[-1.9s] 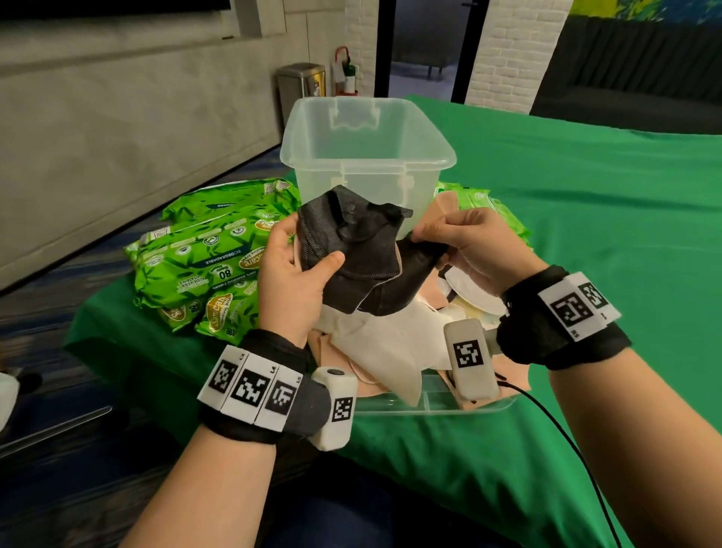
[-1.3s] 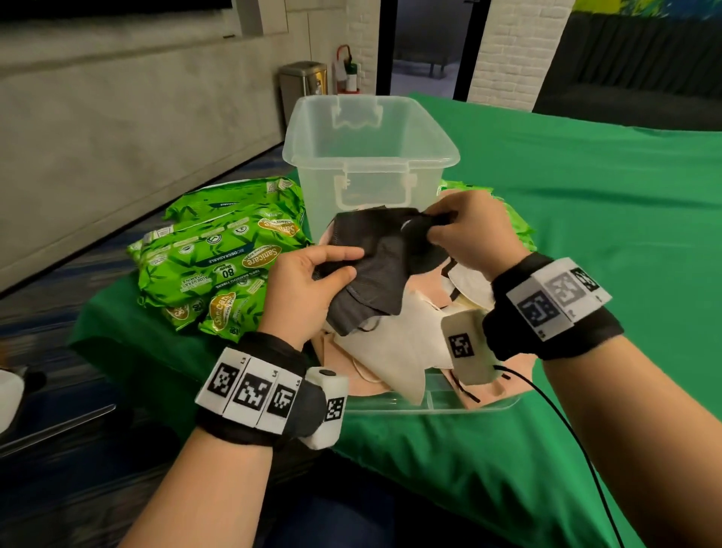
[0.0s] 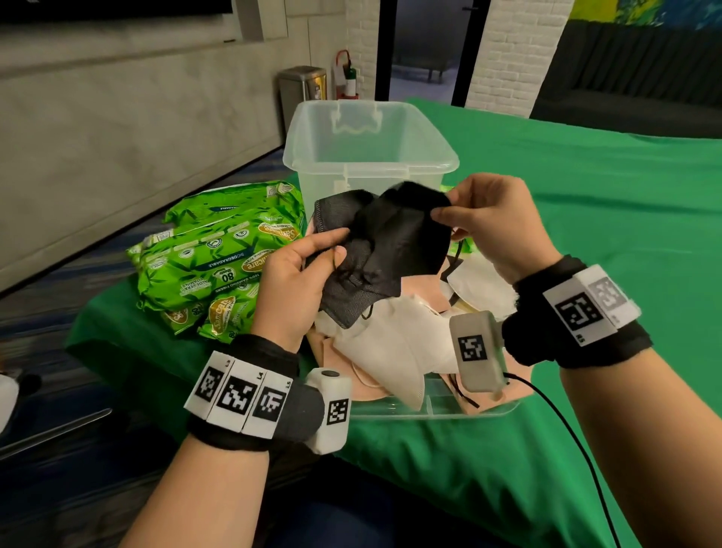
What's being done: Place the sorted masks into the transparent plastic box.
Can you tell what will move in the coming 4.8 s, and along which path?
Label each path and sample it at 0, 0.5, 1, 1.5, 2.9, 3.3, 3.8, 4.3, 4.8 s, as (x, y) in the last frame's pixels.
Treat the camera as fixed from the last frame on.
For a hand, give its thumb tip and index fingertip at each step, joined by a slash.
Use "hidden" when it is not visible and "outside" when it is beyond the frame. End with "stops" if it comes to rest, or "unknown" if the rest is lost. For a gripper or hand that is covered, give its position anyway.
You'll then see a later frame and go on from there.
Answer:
bunch of black face masks: (370, 249) (354, 254) (372, 271) (363, 285) (400, 305) (395, 299) (391, 295) (399, 291) (390, 307)
bunch of peach face masks: hidden hidden (329, 243) hidden hidden (348, 264) (361, 243) (357, 236) (364, 235)
left hand: (342, 249)/(350, 228) (336, 256)/(345, 226) (351, 260)/(366, 246) (352, 250)/(363, 253) (393, 291)/(397, 275) (394, 292)/(367, 255) (382, 281)/(368, 243) (357, 267)/(361, 237) (365, 263)/(363, 234)
right hand: (433, 216)/(446, 210) (457, 211)/(432, 189) (456, 185)/(467, 187) (364, 265)/(357, 266) (387, 259)/(382, 233) (378, 265)/(384, 238) (390, 248)/(397, 235) (406, 247)/(411, 243) (386, 262)/(379, 241)

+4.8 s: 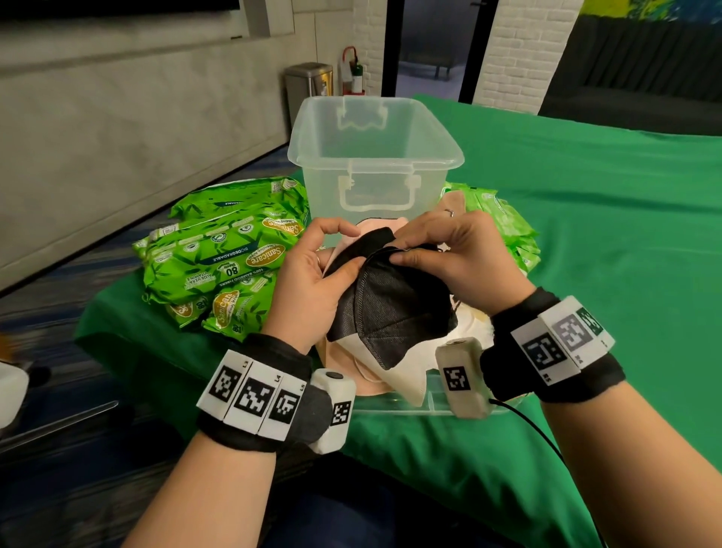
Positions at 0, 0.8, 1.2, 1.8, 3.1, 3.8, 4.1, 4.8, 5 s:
bunch of black face masks: (391, 302) (392, 284) (429, 239) (408, 269) (410, 269) (400, 281) (392, 284) (401, 286) (397, 302)
bunch of peach face masks: (367, 229) (362, 225) (350, 262) (354, 234) (354, 247) (361, 237) (363, 239) (355, 257) (347, 264)
left hand: (367, 258)/(366, 229) (344, 247)/(365, 240) (341, 253)/(352, 236) (363, 261)/(365, 240) (350, 248)/(356, 234) (360, 256)/(355, 230) (354, 249)/(350, 231) (354, 233)/(367, 234) (352, 218)/(347, 262)
right hand: (389, 256)/(382, 236) (413, 253)/(410, 249) (466, 199)/(469, 193) (420, 230)/(431, 223) (414, 246)/(423, 231) (395, 255)/(401, 251) (395, 261)/(396, 259) (384, 260)/(398, 258) (375, 279)/(363, 267)

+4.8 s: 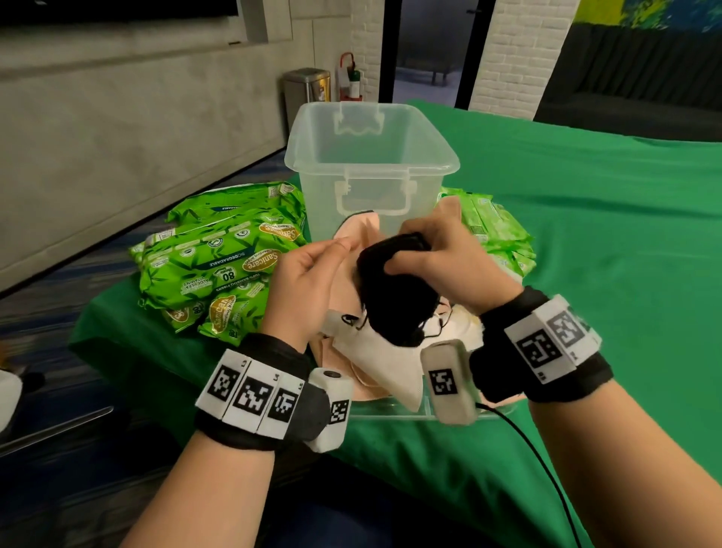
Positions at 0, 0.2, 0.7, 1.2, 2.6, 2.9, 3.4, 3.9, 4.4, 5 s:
bunch of black face masks: (397, 292) (393, 307) (414, 230) (352, 262) (384, 303) (380, 308) (383, 274) (378, 274) (349, 269) (330, 272)
bunch of peach face masks: (351, 262) (343, 269) (343, 272) (335, 294) (345, 261) (356, 250) (352, 275) (349, 298) (345, 319) (315, 325)
left hand: (350, 238)/(363, 239) (348, 224)/(343, 267) (314, 253)/(312, 230) (329, 229)/(345, 240) (374, 278)/(370, 231) (376, 279)/(374, 236) (369, 257)/(375, 248) (361, 246)/(349, 201) (326, 248)/(337, 233) (318, 258)/(329, 242)
right hand: (380, 265)/(394, 263) (371, 284)/(359, 272) (429, 205)/(440, 204) (362, 304)/(357, 295) (365, 261)/(373, 246) (372, 267)/(388, 255) (399, 237)/(414, 237) (391, 233)/(393, 224) (405, 301)/(409, 268) (383, 350)/(399, 310)

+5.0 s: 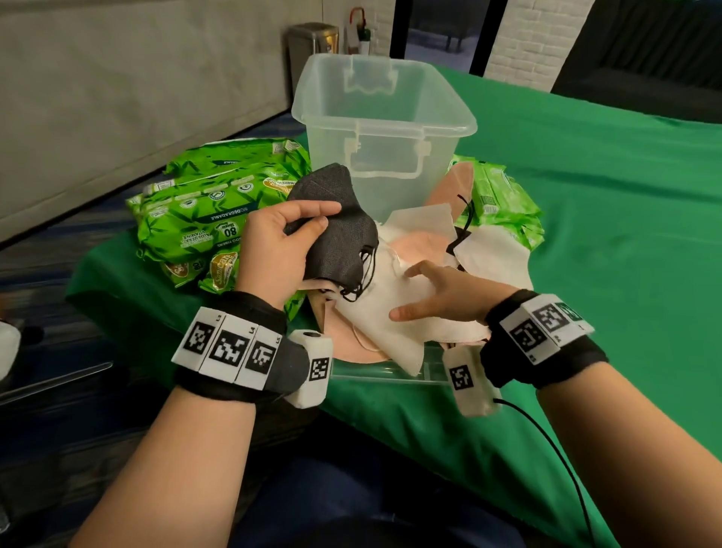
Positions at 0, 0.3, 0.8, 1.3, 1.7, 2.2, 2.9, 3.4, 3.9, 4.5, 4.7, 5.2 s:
bunch of black face masks: (337, 232) (335, 233) (332, 233) (359, 265) (364, 279) (356, 268) (374, 294) (367, 275) (371, 276) (368, 275) (366, 276) (372, 290)
bunch of peach face masks: (319, 285) (316, 289) (312, 290) (347, 294) (348, 299) (338, 292) (344, 311) (345, 299) (350, 296) (346, 296) (346, 299) (347, 309)
bunch of white face masks: (393, 310) (384, 309) (394, 275) (405, 185) (411, 204) (392, 188) (443, 202) (409, 184) (412, 189) (407, 186) (414, 173) (405, 203)
left hand: (325, 217)/(338, 198) (324, 218)/(336, 200) (315, 217)/(327, 195) (348, 163)/(375, 193) (367, 228)/(371, 203) (351, 220)/(314, 164) (367, 179)/(395, 215) (360, 200)/(369, 199) (363, 203)/(372, 199) (350, 204)/(361, 198) (350, 192)/(369, 211) (318, 170)/(373, 199)
right hand: (386, 315)/(403, 277) (383, 336)/(397, 276) (412, 262)/(426, 263) (416, 192)/(416, 181) (417, 227)/(415, 205) (470, 212)/(489, 193) (416, 193)/(432, 159) (425, 196)/(443, 158) (419, 208)/(435, 171) (416, 226)/(437, 211) (441, 174)/(466, 172) (425, 205)/(443, 196)

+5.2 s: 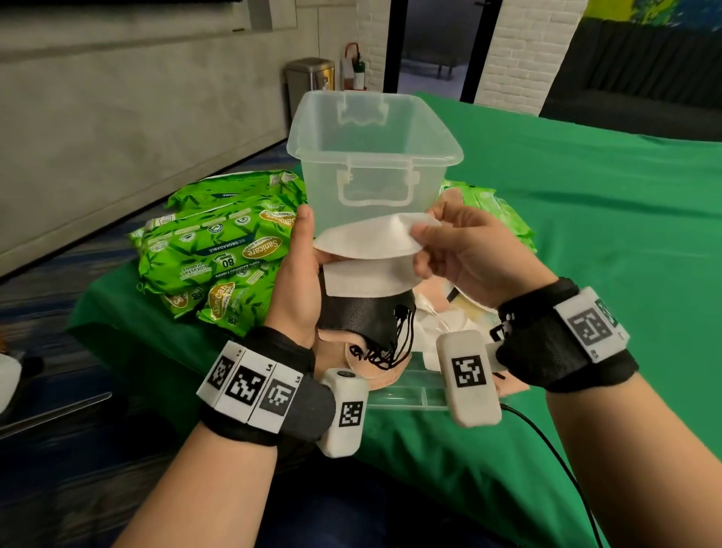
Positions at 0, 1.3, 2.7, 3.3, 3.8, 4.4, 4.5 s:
bunch of black face masks: (364, 316) (364, 293) (365, 244) (344, 250) (338, 257) (343, 264) (344, 264)
bunch of white face masks: (372, 251) (372, 239) (396, 287) (388, 281) (385, 281) (396, 280) (396, 280)
left hand: (309, 205)/(363, 228) (350, 242)/(361, 245) (391, 279)/(396, 265) (386, 273)/(380, 212) (379, 261)/(379, 223) (392, 270)/(388, 232) (392, 273)/(390, 233)
right hand: (413, 233)/(429, 225) (398, 242)/(398, 229) (383, 260)/(405, 208) (392, 246)/(406, 205) (402, 244)/(419, 240) (407, 239)/(411, 209) (406, 241)/(408, 215)

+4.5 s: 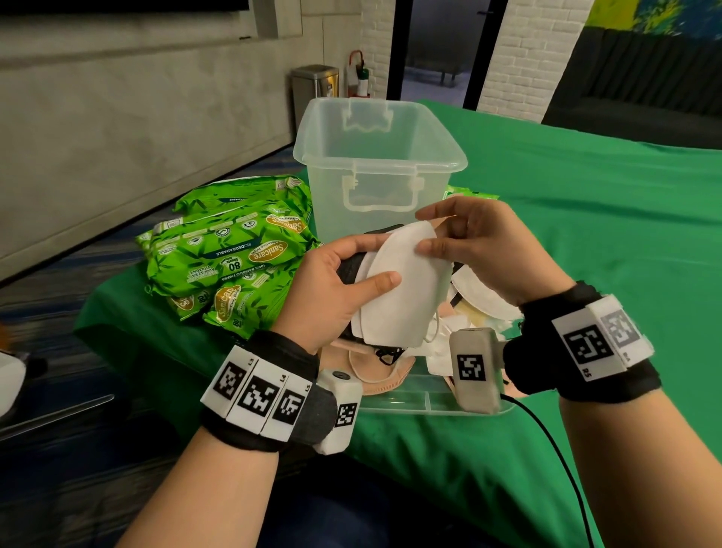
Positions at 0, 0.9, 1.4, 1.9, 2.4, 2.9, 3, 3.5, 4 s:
bunch of black face masks: (350, 269) (357, 249) (358, 277) (351, 246) (377, 229) (392, 342) (393, 344) (426, 325) (395, 309)
bunch of white face masks: (402, 285) (398, 282) (405, 269) (390, 277) (391, 286) (396, 278) (397, 278) (388, 269) (387, 252)
left hand: (398, 277)/(396, 238) (391, 266)/(382, 217) (362, 239)/(384, 224) (386, 262)/(380, 212) (381, 264)/(392, 231) (390, 253)/(397, 232) (388, 253)/(397, 225) (374, 243)/(390, 236) (369, 250)/(366, 222)
right hand: (412, 246)/(413, 220) (404, 246)/(430, 240) (413, 228)/(436, 209) (389, 233)/(420, 208) (394, 242)/(408, 227) (398, 230)/(421, 205) (399, 233)/(424, 203) (384, 290)/(383, 247) (428, 296)/(432, 266)

